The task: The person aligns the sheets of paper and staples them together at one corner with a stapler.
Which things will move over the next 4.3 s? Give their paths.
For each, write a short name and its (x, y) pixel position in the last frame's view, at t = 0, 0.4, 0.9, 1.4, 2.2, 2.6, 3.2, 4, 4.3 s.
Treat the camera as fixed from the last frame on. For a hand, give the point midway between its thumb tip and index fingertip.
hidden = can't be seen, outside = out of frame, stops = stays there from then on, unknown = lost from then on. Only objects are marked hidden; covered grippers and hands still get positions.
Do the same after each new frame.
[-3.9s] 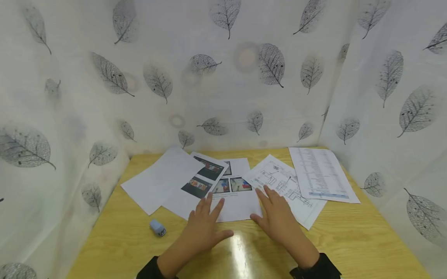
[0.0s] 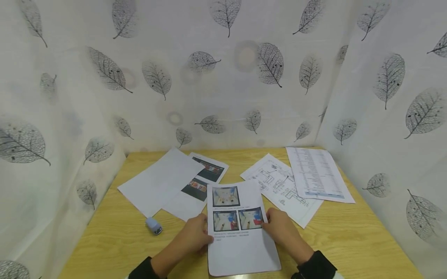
paper sheet with three photos: (240, 225) (239, 226) (223, 215) stops
paper sheet with printed table: (317, 174) (317, 174) (317, 174) (317, 174) (313, 173) (308, 174) (305, 172) (286, 169) (268, 176)
left hand: (210, 231) (210, 229) (237, 209) (274, 181) (287, 183) (285, 183) (289, 185) (260, 173) (244, 169)
right hand: (265, 224) (266, 224) (273, 215) (315, 187) (337, 193) (334, 198) (330, 188) (317, 176) (299, 178)

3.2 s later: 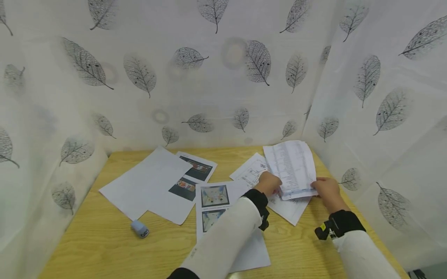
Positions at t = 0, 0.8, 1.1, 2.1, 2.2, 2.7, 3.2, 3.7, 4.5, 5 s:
paper sheet with printed table: (293, 169) (274, 167) (257, 174) (224, 222) (225, 224) (225, 226) (225, 228) (225, 226) (218, 219) (218, 219)
left hand: (277, 182) (248, 171) (233, 168) (193, 216) (194, 219) (197, 222) (198, 218) (196, 217) (205, 211) (257, 206)
right hand: (315, 184) (303, 173) (287, 175) (256, 218) (256, 219) (256, 221) (256, 222) (254, 219) (257, 214) (274, 186)

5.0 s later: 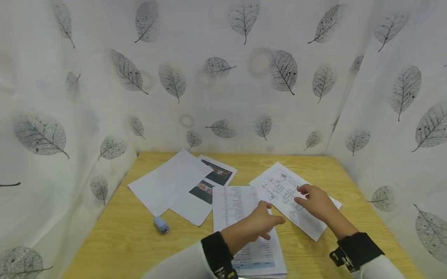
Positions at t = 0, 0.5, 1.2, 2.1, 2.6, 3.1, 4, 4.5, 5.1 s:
paper sheet with technical drawing: (295, 197) (296, 197) (297, 198) (306, 193) (280, 186) (251, 201) (243, 228) (243, 228) (250, 226)
left hand: (278, 214) (286, 218) (286, 210) unknown
right hand: (296, 195) (313, 186) (322, 186) (331, 188) (310, 189) (283, 206) (273, 230) (272, 225) (279, 227)

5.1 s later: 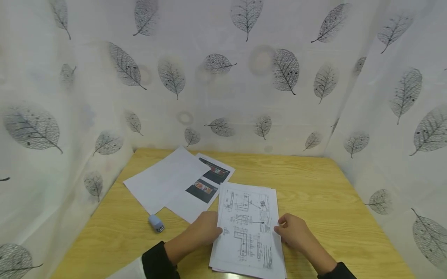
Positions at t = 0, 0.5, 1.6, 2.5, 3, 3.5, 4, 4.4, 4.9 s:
blank white paper sheet: (166, 179) (166, 179) (168, 179) (179, 182) (185, 182) (204, 184) (236, 178) (251, 196) (252, 219)
left hand: (221, 229) (213, 217) (142, 177) (151, 174) (157, 180) (178, 180) (204, 180) (216, 201) (219, 222)
right hand: (277, 228) (272, 217) (185, 191) (187, 195) (197, 199) (225, 194) (264, 194) (280, 212) (283, 235)

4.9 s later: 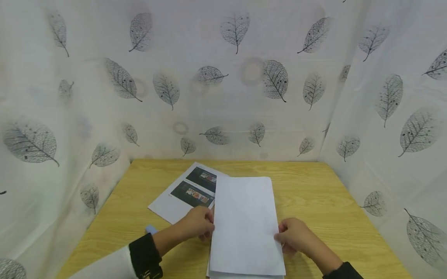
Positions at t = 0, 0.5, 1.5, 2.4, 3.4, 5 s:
blank white paper sheet: (246, 223) (246, 231) (243, 233) stops
left hand: (214, 228) (213, 233) (211, 236) (209, 229) (160, 189) (159, 200)
right hand: (278, 239) (277, 246) (276, 245) (262, 228) (202, 204) (208, 201)

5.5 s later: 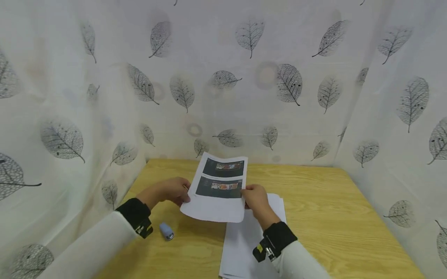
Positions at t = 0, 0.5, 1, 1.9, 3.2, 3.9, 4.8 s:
paper sheet with two dark screenshots: (218, 188) (248, 199) (256, 221) (258, 234) (254, 232) (254, 230) (252, 216)
left hand: (190, 198) (220, 213) (224, 234) (224, 246) (226, 218) (227, 220) (223, 205)
right hand: (245, 191) (275, 202) (283, 227) (286, 242) (282, 229) (279, 226) (280, 209)

